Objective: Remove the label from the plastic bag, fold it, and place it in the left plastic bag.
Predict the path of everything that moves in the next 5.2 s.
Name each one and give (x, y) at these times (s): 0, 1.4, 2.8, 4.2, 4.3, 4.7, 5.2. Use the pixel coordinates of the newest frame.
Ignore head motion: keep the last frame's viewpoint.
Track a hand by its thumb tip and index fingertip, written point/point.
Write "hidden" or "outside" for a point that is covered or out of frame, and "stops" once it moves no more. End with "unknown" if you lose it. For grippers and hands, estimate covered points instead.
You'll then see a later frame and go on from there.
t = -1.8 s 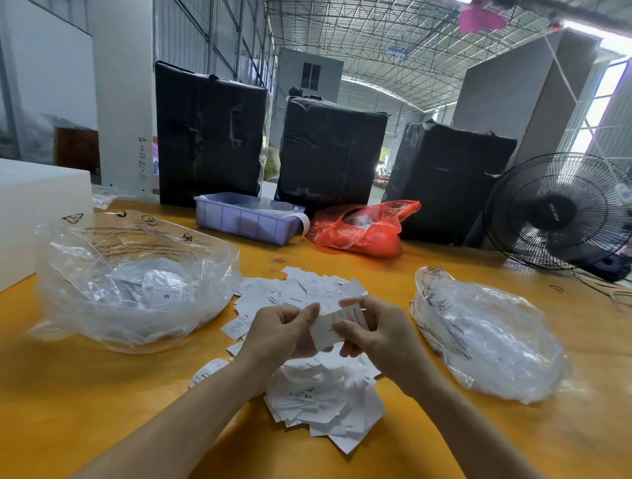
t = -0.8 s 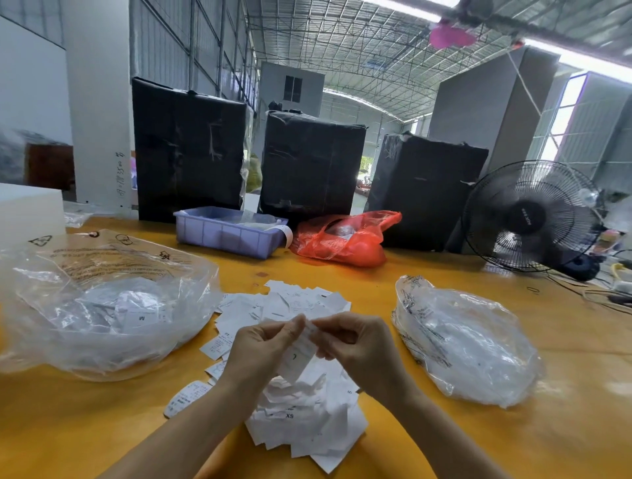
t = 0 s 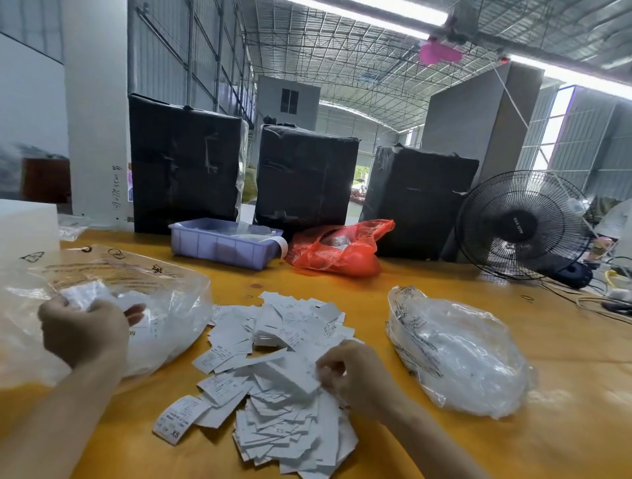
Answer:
white printed label: (87, 295) (114, 330) stops
white printed label: hidden (280, 339) (287, 343) (281, 381) (281, 380) (308, 350) (327, 320)
small clear plastic sleeve: hidden hidden hidden (302, 356) (302, 356) (294, 358) (286, 349)
left hand: (98, 301)/(98, 301) (281, 348)/(290, 347) (283, 344)/(290, 348) (310, 357)/(313, 359) (307, 358)/(307, 361) (314, 366)/(314, 371) (302, 353)/(301, 356)
right hand: (317, 370)/(313, 361) (451, 347)/(458, 355) (436, 326)/(449, 327) (294, 362)/(306, 360) (297, 363)/(307, 356) (306, 336)/(304, 354) (327, 322)/(333, 315)

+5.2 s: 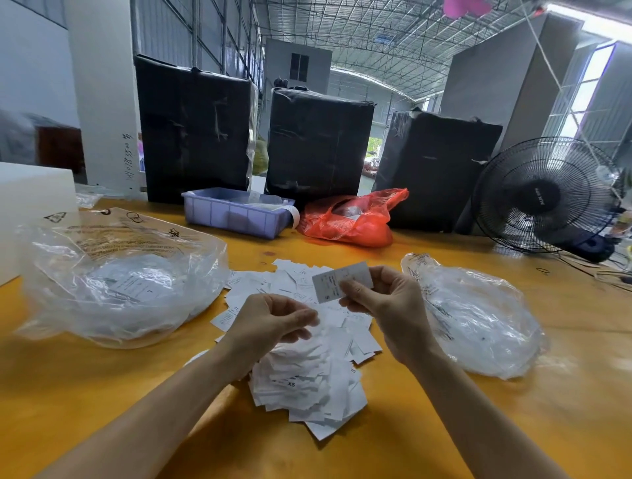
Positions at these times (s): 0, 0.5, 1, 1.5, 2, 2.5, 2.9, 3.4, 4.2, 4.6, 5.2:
white printed label: (342, 282) (339, 284) (336, 289) (337, 290) (334, 304) (332, 310) (328, 323) (339, 297) (336, 301) stops
left hand: (317, 313)/(316, 316) (313, 310)/(315, 313) (317, 312)/(320, 315) (317, 312)/(320, 314) (311, 312)/(312, 310) (318, 337)/(306, 300) (323, 343)/(316, 303) (321, 326)/(309, 296) stops
right hand: (342, 284)/(347, 277) (339, 286)/(345, 282) (337, 290)/(343, 287) (336, 292)/(343, 289) (333, 308)/(341, 303) (331, 315)/(338, 309) (324, 331)/(326, 323) (336, 294)/(340, 297) (332, 299)/(338, 299) stops

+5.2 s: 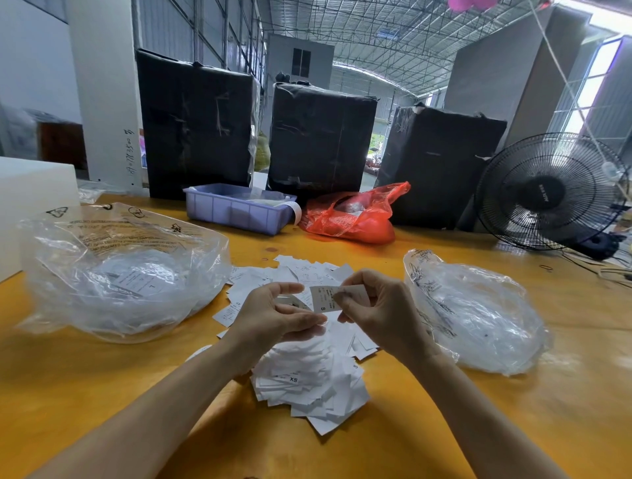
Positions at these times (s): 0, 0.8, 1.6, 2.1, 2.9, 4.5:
white printed label: (339, 298) (338, 300) (332, 317) (321, 326) (300, 326) hidden
small clear plastic sleeve: (294, 302) (294, 302) (297, 305) (309, 312) (301, 320) hidden
left hand: (323, 323)/(309, 290) (322, 324)/(308, 290) (316, 320)/(307, 290) (320, 313)/(316, 294) (301, 280)/(298, 265) (202, 245)/(185, 225)
right hand: (334, 295)/(341, 296) (335, 297)/(340, 297) (331, 314)/(335, 313) (317, 319)/(314, 293) (310, 316)/(304, 287) (473, 294)/(470, 296)

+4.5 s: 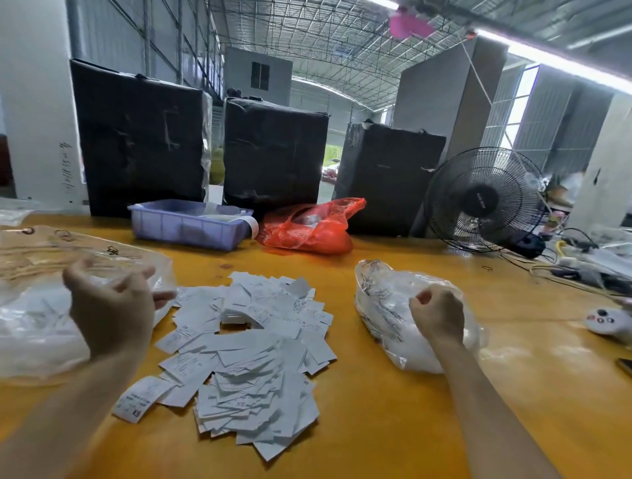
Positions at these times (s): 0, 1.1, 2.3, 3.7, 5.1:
small clear plastic sleeve: hidden (276, 328) (270, 312) (191, 305) (242, 317)
left hand: (137, 269)/(118, 249) (260, 291)/(276, 322) (276, 333)/(268, 319) (188, 291)/(197, 295) (268, 327)/(269, 330)
right hand: (418, 299)/(416, 301) (279, 300)/(281, 311) (279, 304)/(278, 314) (241, 314)/(247, 327) (287, 292)/(287, 296)

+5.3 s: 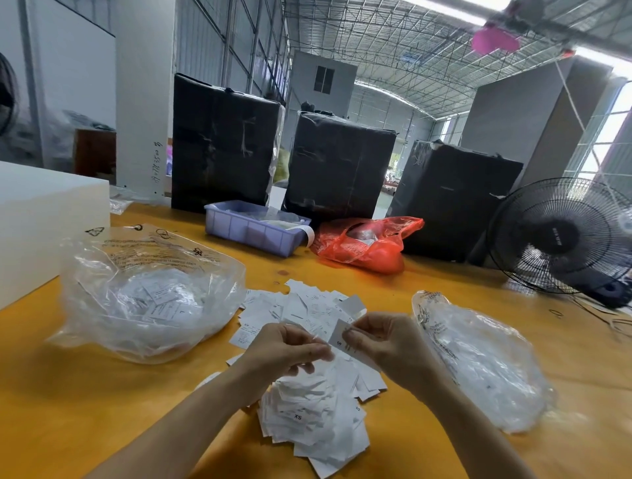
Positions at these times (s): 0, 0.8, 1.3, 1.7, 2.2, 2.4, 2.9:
white printed label: (354, 344) (354, 357) (343, 363) (324, 346) (322, 338) (322, 345) hidden
small clear plastic sleeve: (307, 337) (310, 341) (319, 348) (324, 342) (322, 336) (322, 343) hidden
left hand: (333, 351)/(332, 352) (331, 350)/(333, 358) (336, 347)/(337, 363) (330, 320)/(335, 334) (328, 300)/(333, 310) (331, 313)/(334, 318) (195, 260)/(186, 262)
right hand: (344, 332)/(344, 338) (337, 347)/(340, 351) (327, 371)/(331, 336) (336, 332)/(337, 319) (330, 324)/(334, 307) (336, 329)/(334, 320) (366, 387)/(362, 379)

